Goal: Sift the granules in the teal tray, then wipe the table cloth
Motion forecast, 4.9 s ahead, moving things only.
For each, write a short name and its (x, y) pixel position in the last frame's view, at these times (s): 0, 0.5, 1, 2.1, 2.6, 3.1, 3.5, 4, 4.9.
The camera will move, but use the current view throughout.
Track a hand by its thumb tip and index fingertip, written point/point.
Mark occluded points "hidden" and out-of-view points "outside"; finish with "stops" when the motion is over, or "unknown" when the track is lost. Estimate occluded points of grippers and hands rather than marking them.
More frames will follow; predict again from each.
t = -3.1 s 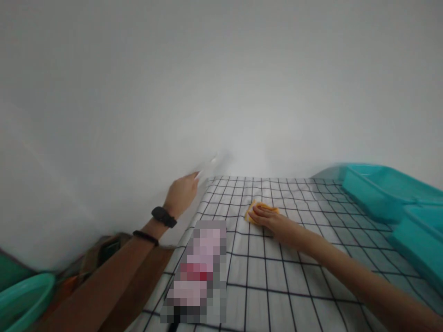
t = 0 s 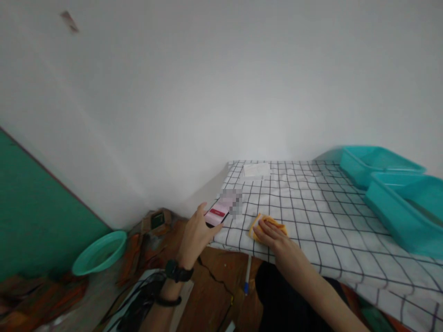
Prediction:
yellow cleaning cloth: (266, 228) (227, 206) (280, 223) (352, 210) (307, 236) (429, 267) outside (305, 236) (316, 194)
smartphone with pink screen and black cable: (221, 209) (191, 216) (227, 212) (229, 205) stops
left hand: (218, 224)/(206, 205) (185, 230)/(169, 219) (224, 224)/(212, 209) (263, 226)/(262, 209) (264, 225)/(264, 210) (265, 225)/(264, 209) (262, 224)/(262, 211) (250, 261)/(260, 242) (255, 235)/(269, 231)
right hand: (278, 251)/(252, 229) (227, 214)/(216, 211) (287, 239)/(267, 224) (354, 222)/(333, 205) (317, 258)/(294, 233) outside/(404, 256) outside/(442, 262) (311, 256)/(288, 232) (296, 213)/(293, 203)

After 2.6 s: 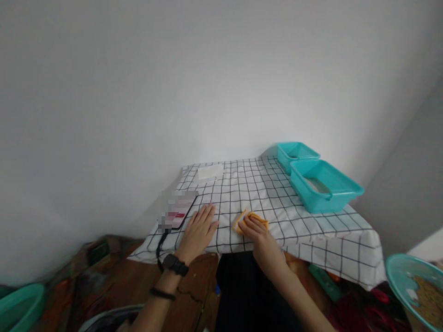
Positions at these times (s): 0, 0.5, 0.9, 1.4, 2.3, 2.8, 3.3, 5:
yellow cleaning cloth: (250, 222) (322, 222) (344, 221) (248, 223) (255, 186) (223, 195) (279, 179) (228, 183)
left hand: (216, 223)/(217, 208) (216, 222)/(216, 208) (213, 222)/(214, 210) (200, 260)/(209, 239) (202, 233)/(215, 226) (212, 218)/(212, 208) stops
right hand: (257, 238)/(240, 222) (331, 236)/(311, 218) (341, 236)/(329, 216) (253, 237)/(235, 223) (242, 205)/(240, 197) (234, 201)/(220, 194) (263, 190)/(264, 182) (233, 190)/(222, 187)

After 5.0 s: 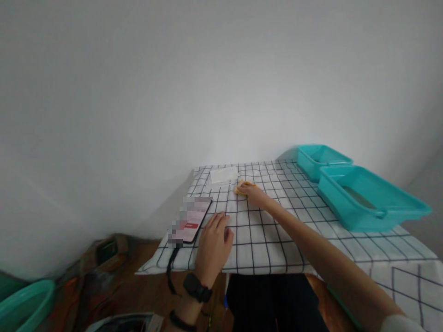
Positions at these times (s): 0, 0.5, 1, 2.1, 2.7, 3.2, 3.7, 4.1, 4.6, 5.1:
yellow cleaning cloth: (244, 187) (264, 178) (264, 177) hidden (300, 206) (278, 181) (273, 172) (274, 171) (254, 175) (210, 174)
clear plastic tissue packet: (224, 175) (224, 175) (224, 175) (224, 175) (224, 175) (223, 175) (223, 175) (216, 163) (200, 151) (205, 150)
left hand: (226, 228)/(230, 217) (225, 229)/(229, 218) (224, 229)/(229, 219) (223, 229)/(228, 218) (224, 217)/(230, 213) (232, 182)/(225, 176) (228, 180)/(223, 175) (208, 166)/(208, 161) (192, 163)/(191, 156) (192, 164)/(192, 156)
right hand: (250, 195)/(237, 192) (266, 184)/(256, 181) (257, 185)/(258, 180) unknown

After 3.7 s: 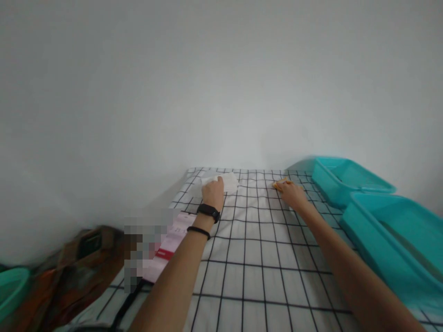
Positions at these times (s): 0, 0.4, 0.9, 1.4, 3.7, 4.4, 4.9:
yellow cleaning cloth: (282, 185) (284, 185) (258, 186) (207, 180) hidden hidden (337, 240)
clear plastic tissue packet: (221, 184) (214, 169) (196, 152) (202, 152) (237, 183) (207, 184) (207, 184)
left hand: (226, 191)/(221, 183) (202, 173)/(204, 165) (181, 167)/(182, 158) (182, 168)/(184, 158) (237, 197)/(237, 189) (264, 213)/(262, 200) (264, 212)/(261, 199)
right hand: (284, 191)/(277, 187) (286, 191)/(277, 186) (262, 195)/(246, 190) (206, 185)/(196, 183) unknown

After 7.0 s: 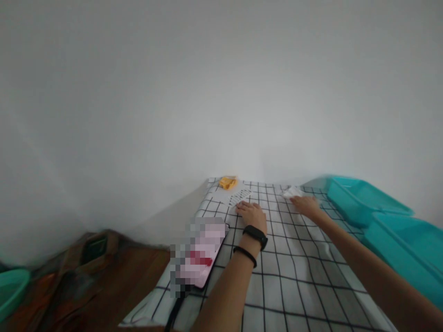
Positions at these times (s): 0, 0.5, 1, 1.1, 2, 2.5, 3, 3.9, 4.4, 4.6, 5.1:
white tissue: (294, 194) (277, 197) (263, 192) (274, 192) (280, 200) (317, 202) (328, 218) (324, 238) (310, 235) (312, 236) (307, 243)
right hand: (290, 200)/(289, 200) (266, 202)/(260, 197) (248, 197)/(247, 190) (260, 199)/(259, 191) (268, 204)/(263, 195) (306, 199)/(304, 194) (314, 219)/(310, 208) (310, 244)/(300, 226) (298, 249)/(288, 229) (297, 251)/(287, 230) (297, 265)/(285, 241)

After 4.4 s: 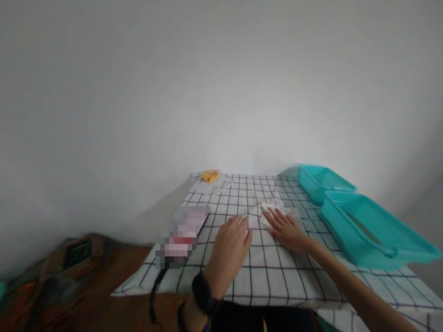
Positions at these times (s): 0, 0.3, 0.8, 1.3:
white tissue: (280, 216) (281, 217) (276, 222) (265, 231)
left hand: (249, 230)/(249, 219) (230, 274)/(239, 257) (236, 289)/(238, 257) (234, 289)/(238, 255)
right hand: (270, 229)/(263, 213) (268, 229)/(262, 214) (266, 240)/(258, 222) (258, 252)/(247, 232)

